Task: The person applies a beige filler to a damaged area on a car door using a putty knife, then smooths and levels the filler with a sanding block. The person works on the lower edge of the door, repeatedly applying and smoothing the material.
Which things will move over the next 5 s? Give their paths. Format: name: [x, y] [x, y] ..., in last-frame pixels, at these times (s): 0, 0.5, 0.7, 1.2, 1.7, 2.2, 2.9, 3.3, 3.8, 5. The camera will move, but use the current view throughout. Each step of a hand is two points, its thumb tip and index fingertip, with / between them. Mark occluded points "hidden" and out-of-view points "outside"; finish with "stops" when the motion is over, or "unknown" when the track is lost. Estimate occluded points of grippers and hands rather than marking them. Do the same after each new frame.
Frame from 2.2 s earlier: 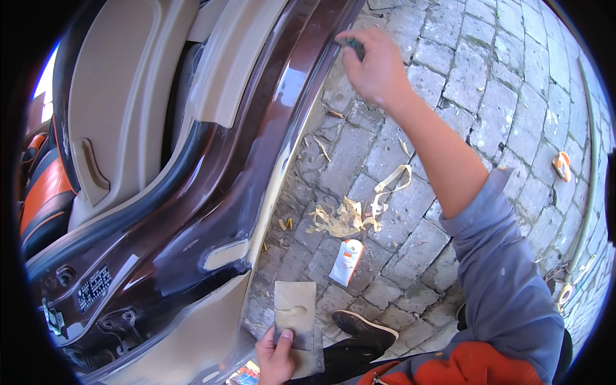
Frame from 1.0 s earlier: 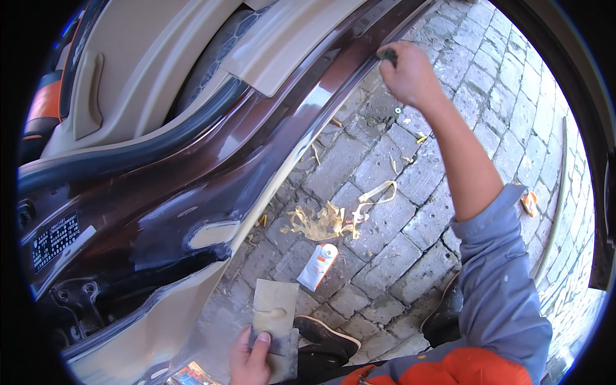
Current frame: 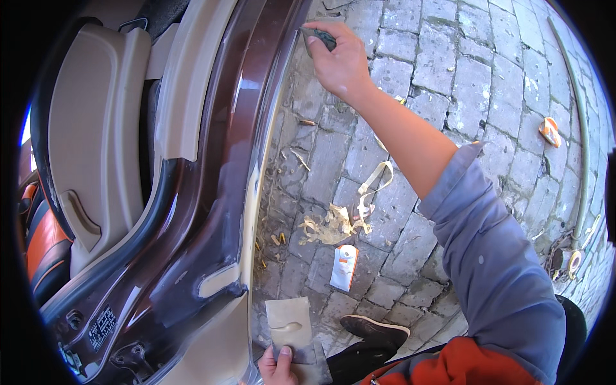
teal plastic filler spreader: [321, 38] [289, 131] [292, 159] [299, 70] [274, 224] [270, 343] [282, 313] [308, 240] [288, 181] [255, 280]
metal putty blades with beige filler: [292, 336] [287, 332] [286, 334] [282, 341] [268, 342] [260, 355] [231, 370] outside [200, 383] outside
left hand: [287, 345]/[291, 346] [284, 342]/[288, 341] [283, 345]/[288, 344] [279, 353]/[278, 343] [265, 356]/[263, 340] [263, 367]/[264, 358] [237, 384]/[232, 374] outside outside outside
right hand: [312, 39]/[308, 28] [282, 131]/[271, 120] [287, 145]/[279, 132] [290, 77]/[288, 62] [272, 225]/[267, 216] [293, 344]/[262, 348] [276, 311]/[267, 304] [304, 232]/[304, 222] [280, 183]/[277, 170] [261, 279]/[252, 277]

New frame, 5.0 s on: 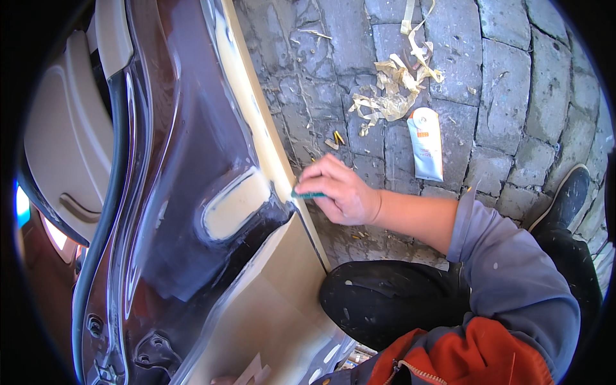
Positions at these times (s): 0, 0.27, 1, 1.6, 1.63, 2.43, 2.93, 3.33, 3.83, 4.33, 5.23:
teal plastic filler spreader: [308, 195] [316, 211] [258, 30] [310, 192] [312, 198] outside [292, 167] [305, 162] [266, 12] [314, 160] [294, 189]
metal putty blades with beige filler: [252, 372] [252, 370] [257, 365] [260, 369] [260, 369] [286, 370] [282, 377] [279, 373] stops
left hand: outside/[235, 378] outside/[237, 377] [249, 384]/[241, 374] outside/[249, 379] outside/[249, 379] outside/[259, 381] outside/[256, 383] outside/[254, 378] stops
right hand: [317, 192]/[300, 191] [327, 202]/[311, 204] [261, 37]/[239, 32] [318, 188]/[299, 185] [321, 196]/[302, 194] [243, 4]/[230, 0] [306, 172]/[282, 163] [304, 167]/[284, 159] [264, 20]/[241, 17] [310, 157]/[285, 155] [308, 198]/[301, 188]

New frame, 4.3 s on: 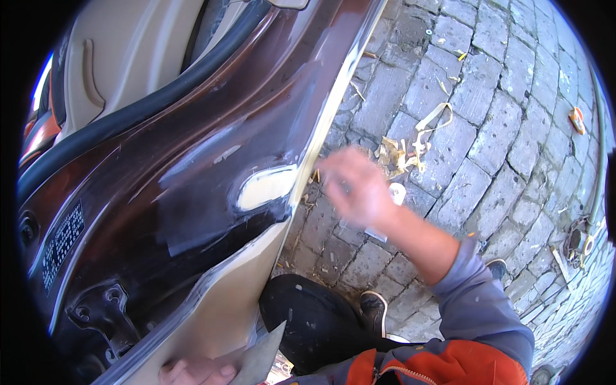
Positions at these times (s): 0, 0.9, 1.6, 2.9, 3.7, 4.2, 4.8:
teal plastic filler spreader: [337, 183] [297, 196] [374, 65] [264, 318] [390, 18] [342, 113] [385, 24]
metal putty blades with beige filler: [255, 358] [253, 359] [223, 356] [221, 320] [193, 331] [187, 329] [214, 333]
left hand: [214, 375]/[229, 364] [220, 376]/[230, 364] [212, 380]/[201, 366] [214, 351]/[211, 324] [198, 361]/[182, 348] [194, 362]/[172, 349] [210, 361]/[190, 348]
right hand: [332, 179]/[319, 168] [305, 209]/[303, 198] [368, 63]/[361, 50] [283, 341]/[253, 329] [385, 20]/[381, 5] [343, 120]/[335, 105] [382, 29]/[374, 13]

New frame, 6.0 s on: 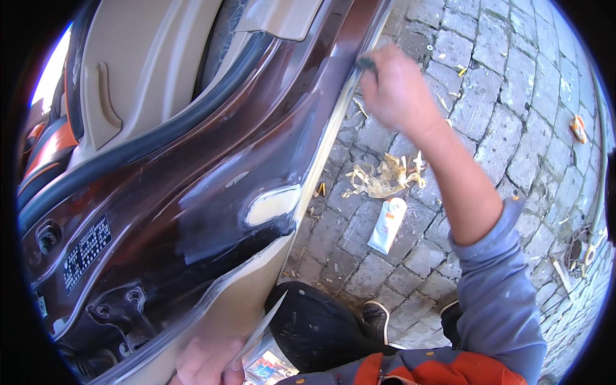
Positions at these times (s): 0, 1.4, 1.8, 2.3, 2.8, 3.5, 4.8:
teal plastic filler spreader: [367, 64] [345, 110] [382, 115] [376, 69] [403, 67] [339, 129] outside
metal putty blades with beige filler: [255, 337] [261, 330] [248, 336] [241, 335] [255, 330] [255, 333] [228, 332]
left hand: [234, 357]/[230, 342] [235, 354]/[235, 341] [231, 357]/[225, 342] [228, 361]/[221, 341] [232, 356]/[227, 344] [234, 354]/[228, 341] [221, 359]/[207, 347]
right hand: [371, 72]/[365, 63] [349, 122]/[343, 105] [372, 121]/[365, 105] [378, 73]/[367, 59] [398, 58]/[400, 46] [351, 140]/[337, 120] [399, 13]/[392, 1]

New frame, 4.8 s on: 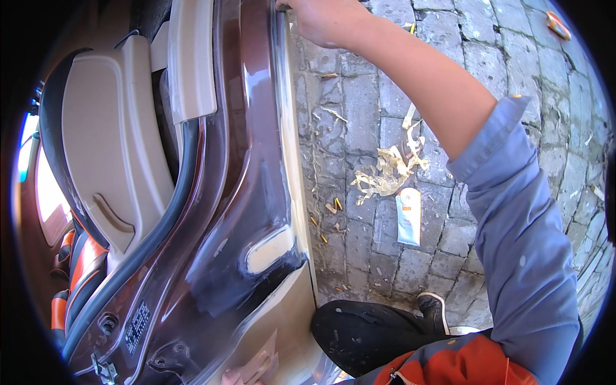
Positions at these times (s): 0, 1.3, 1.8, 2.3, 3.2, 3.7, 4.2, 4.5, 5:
teal plastic filler spreader: [283, 7] [322, 225] [302, 107] [327, 91] [305, 330] [275, 364] [363, 194] [318, 36] [305, 28]
metal putty blades with beige filler: [260, 361] [241, 365] [241, 364] [244, 367] [238, 352] [240, 376] outside outside outside
left hand: [260, 383]/[240, 375] [249, 384]/[239, 370] [250, 381]/[239, 366] [252, 383]/[240, 369] [238, 373]/[237, 357] outside/[244, 374] outside outside outside
right hand: [301, 15]/[290, 7] [319, 228]/[307, 225] [296, 108]/[291, 95] [319, 92]/[312, 78] [313, 324]/[287, 330] [302, 360]/[255, 374] [342, 187]/[338, 173] [315, 48]/[321, 40] [305, 37]/[306, 28]

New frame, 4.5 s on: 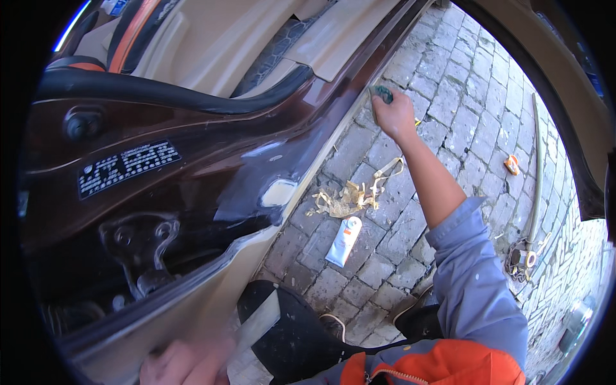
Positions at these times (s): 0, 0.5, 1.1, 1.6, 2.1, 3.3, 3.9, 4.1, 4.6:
teal plastic filler spreader: [382, 93] [379, 84] [353, 120] [318, 173] [287, 222] [378, 85] [340, 136] [321, 168] [287, 219]
metal putty blades with beige filler: [252, 327] [249, 333] [253, 336] [258, 335] [264, 338] [254, 335] [255, 333] [257, 334] [259, 336]
right hand: [377, 99]/[379, 96] [377, 88]/[378, 83] [351, 123]/[350, 117] [320, 177]/[317, 165] [292, 227]/[287, 214] [375, 89]/[374, 81] [343, 141]/[338, 129] [324, 171]/[319, 159] [294, 226]/[286, 211]

